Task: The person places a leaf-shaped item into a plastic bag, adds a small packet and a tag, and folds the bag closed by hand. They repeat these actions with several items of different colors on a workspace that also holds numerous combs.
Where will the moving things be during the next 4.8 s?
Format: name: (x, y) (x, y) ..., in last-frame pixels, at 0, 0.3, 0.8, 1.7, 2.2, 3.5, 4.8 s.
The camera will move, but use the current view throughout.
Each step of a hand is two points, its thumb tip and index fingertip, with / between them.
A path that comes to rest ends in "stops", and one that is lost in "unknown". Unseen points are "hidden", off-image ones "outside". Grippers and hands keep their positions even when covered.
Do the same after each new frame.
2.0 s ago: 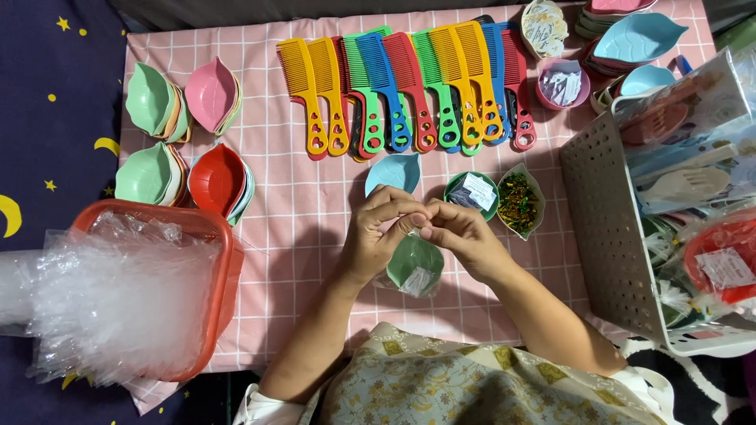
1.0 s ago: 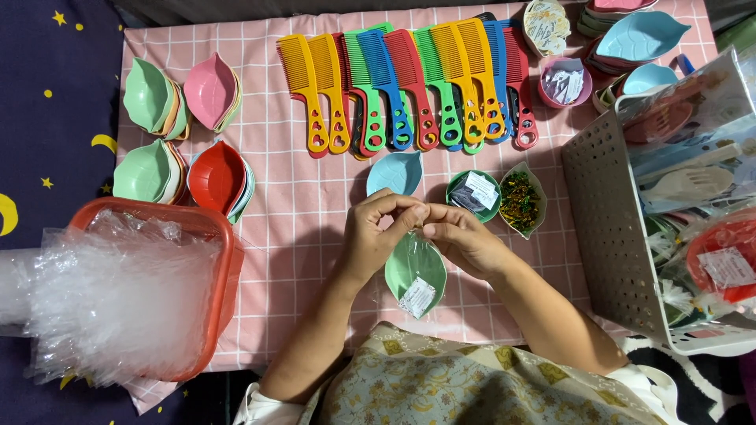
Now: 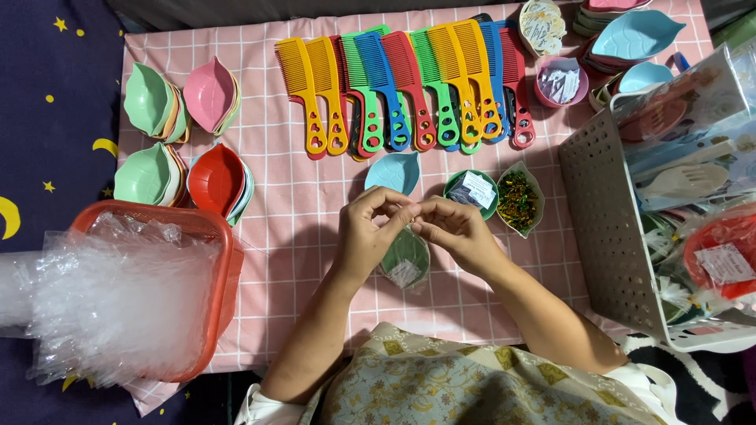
green leaf dish in clear bag: (405, 259) (414, 250) (414, 245) (418, 240) (411, 237) (405, 247) (411, 249)
left hand: (420, 207)/(414, 204) (418, 207)/(402, 198) (434, 215)/(428, 204) (431, 216)/(425, 207) (402, 190)/(400, 182) (357, 166)/(366, 164) (356, 171)/(362, 160)
right hand: (408, 228)/(403, 216) (414, 217)/(408, 208) (428, 209)/(426, 206) (432, 203)/(429, 204) (410, 218)/(408, 200) (399, 274)/(387, 243) (416, 267)/(417, 229)

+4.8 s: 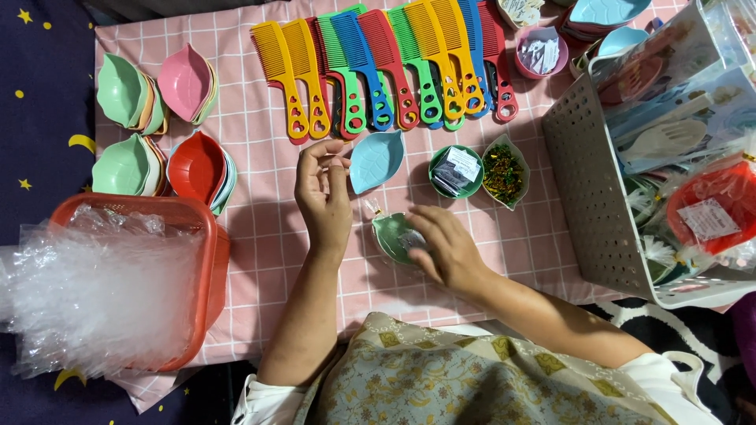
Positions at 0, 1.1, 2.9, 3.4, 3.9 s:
green leaf dish in clear bag: (398, 236) (716, 201) (701, 221) stops
left hand: (337, 160)/(343, 148) (347, 160)/(352, 150) (225, 323)/(178, 337) (131, 356)/(129, 359) (236, 385)/(196, 372)
right hand: (404, 254)/(403, 216) (741, 226)/(748, 217) (692, 231)/(746, 209) (693, 234)/(750, 213) (645, 233)/(682, 222)

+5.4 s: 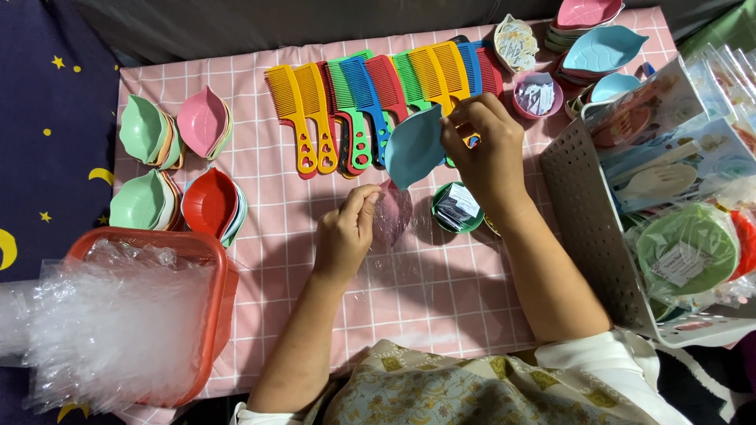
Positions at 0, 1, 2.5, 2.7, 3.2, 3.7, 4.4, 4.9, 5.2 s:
blue leaf dish: (416, 146) (398, 198) (399, 193) (398, 193) (396, 192) (395, 192) (404, 199) (401, 200) (401, 217)
clear plastic bag: (396, 236) (400, 248) (410, 245) (410, 245) (408, 245) (407, 244) (398, 246) stops
white paper tag: (464, 201) (464, 201) (464, 201) (464, 201) (464, 201) (466, 200) (430, 147) (402, 206) (399, 222)
left hand: (373, 197)/(379, 193) (388, 215)/(372, 170) (391, 207)/(392, 183) (390, 207)/(390, 183) (388, 205)/(388, 185) (387, 206)/(388, 185) (396, 214)/(395, 190) (392, 213)/(393, 192) (387, 208)/(391, 191)
right hand: (440, 121)/(447, 121) (407, 174)/(413, 172) (474, 219)/(485, 209) (476, 217)/(483, 218) (474, 217)/(479, 214) (469, 212)/(476, 192) (442, 145)/(431, 136) (405, 164)/(394, 160) (403, 188)/(395, 179)

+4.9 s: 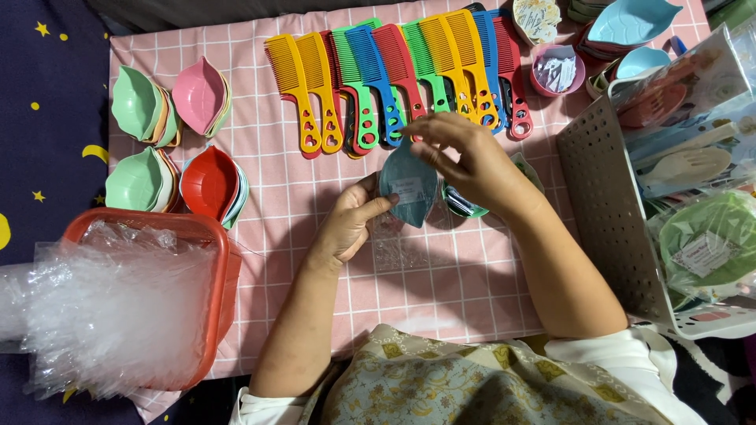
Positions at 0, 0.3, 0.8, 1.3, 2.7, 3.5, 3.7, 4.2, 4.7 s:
blue leaf dish: (408, 183) (408, 202) (395, 204) (380, 195) (395, 215) (395, 220) (394, 228) (400, 214) (410, 215)
clear plastic bag: (402, 231) (404, 228) (397, 214) (382, 197) (398, 204) (400, 209) (399, 220) (408, 210) (410, 211)
white paper tag: (408, 189) (405, 206) (393, 210) (376, 194) (393, 218) (394, 224) (399, 231) (405, 218) (409, 221)
left hand: (398, 197)/(399, 174) (393, 192)/(396, 173) (378, 175)/(389, 160) (357, 149)/(373, 133) (361, 173)/(380, 159) (357, 179)/(371, 167) (381, 189)/(363, 161) (364, 183)/(349, 149) (385, 185)/(382, 176)
right hand: (414, 145)/(402, 140) (411, 171)/(402, 161) (410, 184)/(403, 160) (398, 169)/(397, 158) (424, 174)/(428, 172) (428, 173)/(421, 172) (410, 190)/(409, 190) (431, 171)/(429, 175) (421, 170)/(424, 165)

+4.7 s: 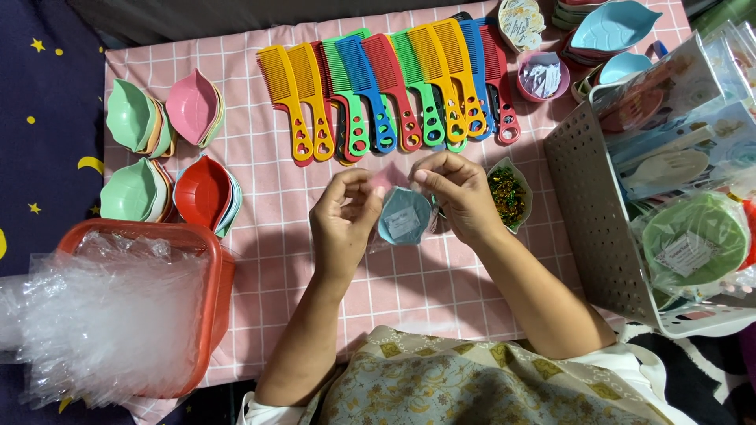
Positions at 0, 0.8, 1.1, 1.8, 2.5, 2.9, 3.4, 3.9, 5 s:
blue leaf dish: (403, 216) (409, 255) (413, 258) (405, 258) (418, 261) (420, 253) (426, 240) (417, 257) (412, 244)
clear plastic bag: (403, 213) (411, 247) (415, 249) (409, 249) (419, 252) (420, 247) (426, 235) (418, 250) (415, 241)
white paper tag: (402, 222) (402, 260) (406, 265) (401, 263) (414, 268) (419, 263) hidden hidden hidden
left hand: (378, 187)/(375, 179) (415, 215)/(412, 209) (408, 223)/(409, 214) (419, 219)/(421, 212) (425, 231)/(429, 217) (420, 228)/(419, 216) (411, 216)/(411, 215) (411, 212)/(408, 217) (406, 216)/(407, 216)
right hand: (413, 172)/(416, 167) (424, 215)/(414, 199) (438, 206)/(421, 204) (428, 211)/(416, 201) (427, 219)/(421, 216) (424, 212)/(418, 208) (431, 221)/(428, 181) (418, 227)/(417, 211) (416, 216)/(412, 199)

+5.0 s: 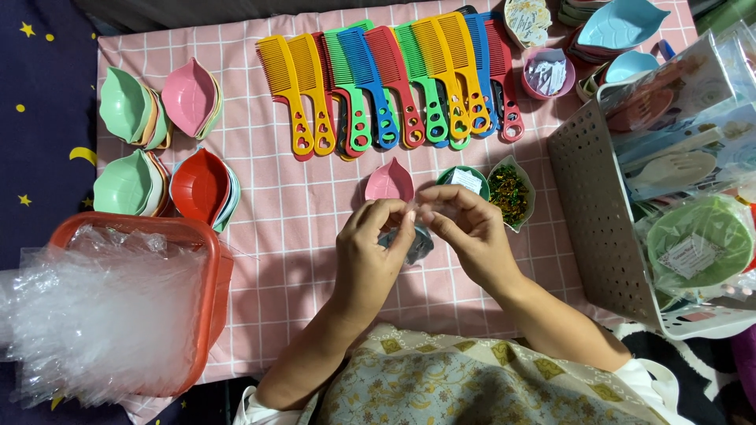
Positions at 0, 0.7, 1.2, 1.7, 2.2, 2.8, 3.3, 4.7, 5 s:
blue leaf dish: (413, 242) (421, 240) (426, 241) (417, 233) (425, 237) (424, 238) (423, 237) (415, 238) (386, 221)
clear plastic bag: (416, 238) (421, 237) (426, 239) (418, 231) (425, 235) (424, 235) (423, 235) (415, 233) (386, 221)
left hand: (408, 213)/(408, 213) (407, 210)/(407, 217) (413, 211)/(413, 216) (423, 221)/(419, 208) (417, 216)/(416, 217) (418, 209)/(417, 214) (413, 210)/(413, 215) (413, 205)/(432, 204) (369, 171)/(390, 182)
right hand: (418, 213)/(414, 196) (414, 211)/(412, 204) (421, 213)/(419, 212) (426, 208)/(418, 210) (427, 212)/(423, 209) (421, 209)/(416, 202) (417, 210)/(420, 203) (441, 210)/(440, 189) (374, 283)/(386, 217)

